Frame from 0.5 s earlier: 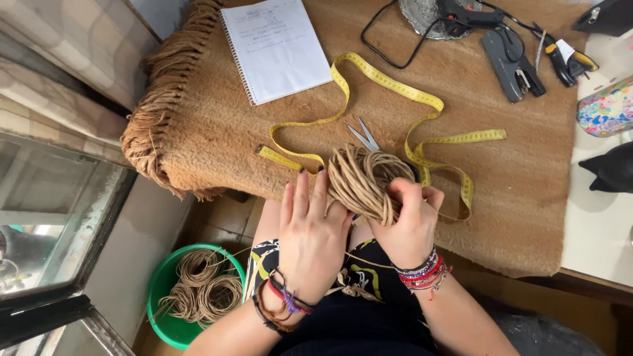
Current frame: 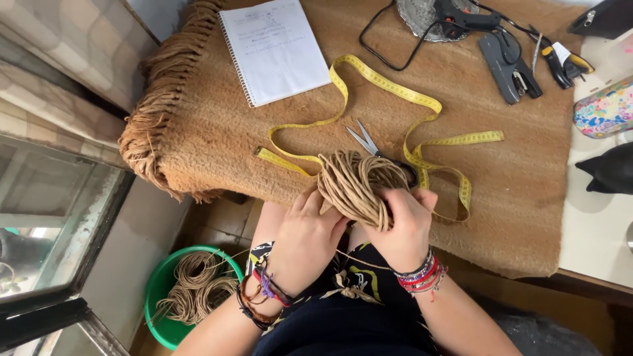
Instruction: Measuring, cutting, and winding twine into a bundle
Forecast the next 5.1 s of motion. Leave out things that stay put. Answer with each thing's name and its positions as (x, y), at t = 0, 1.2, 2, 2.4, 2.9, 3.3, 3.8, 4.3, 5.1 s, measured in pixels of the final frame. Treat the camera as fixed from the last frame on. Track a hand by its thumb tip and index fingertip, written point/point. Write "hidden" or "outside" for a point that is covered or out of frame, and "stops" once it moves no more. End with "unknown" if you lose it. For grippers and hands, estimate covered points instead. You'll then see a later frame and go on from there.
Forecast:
coiled bundle of tan twine: (362, 187) (354, 188) (356, 187) (347, 214) (296, 233) (318, 212) (357, 183) (350, 186) (358, 184)
left hand: (345, 221)/(340, 211) (365, 244)/(358, 240) (375, 229)/(376, 221) (341, 242)/(304, 161) (270, 247)/(258, 195) (250, 209)/(271, 171) (350, 206)/(347, 181) (343, 205)/(343, 200) (360, 197)/(364, 202)
right hand: (360, 205)/(375, 198) (365, 202)/(381, 175) (366, 213)/(374, 180) (361, 226)/(361, 185) (324, 208)/(312, 195) (341, 210)/(339, 187) (375, 187)/(377, 167) (381, 209)/(374, 170) (382, 208)/(386, 192)

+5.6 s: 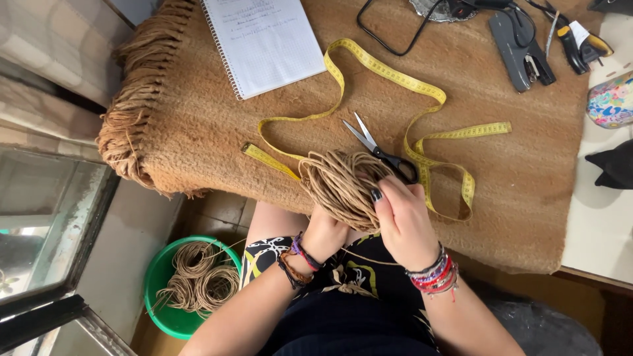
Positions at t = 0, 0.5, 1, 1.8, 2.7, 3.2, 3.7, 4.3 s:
coiled bundle of tan twine: (346, 188) (328, 183) (353, 181) (347, 185) (347, 192) (349, 213) (341, 227) (349, 196)
left hand: (359, 208)/(359, 212) (341, 201)/(338, 207) (342, 208)/(339, 209) (350, 203)/(344, 202) (349, 248)/(351, 247) (361, 168)/(365, 168) (360, 180)/(359, 178) (344, 226)/(356, 215)
right hand: (379, 193)/(374, 201) (341, 220)/(361, 178) (364, 190)/(388, 182) (361, 229)/(377, 165) (387, 206)/(388, 169) (374, 205)/(375, 178) (365, 214)/(354, 190) (383, 194)/(389, 162)

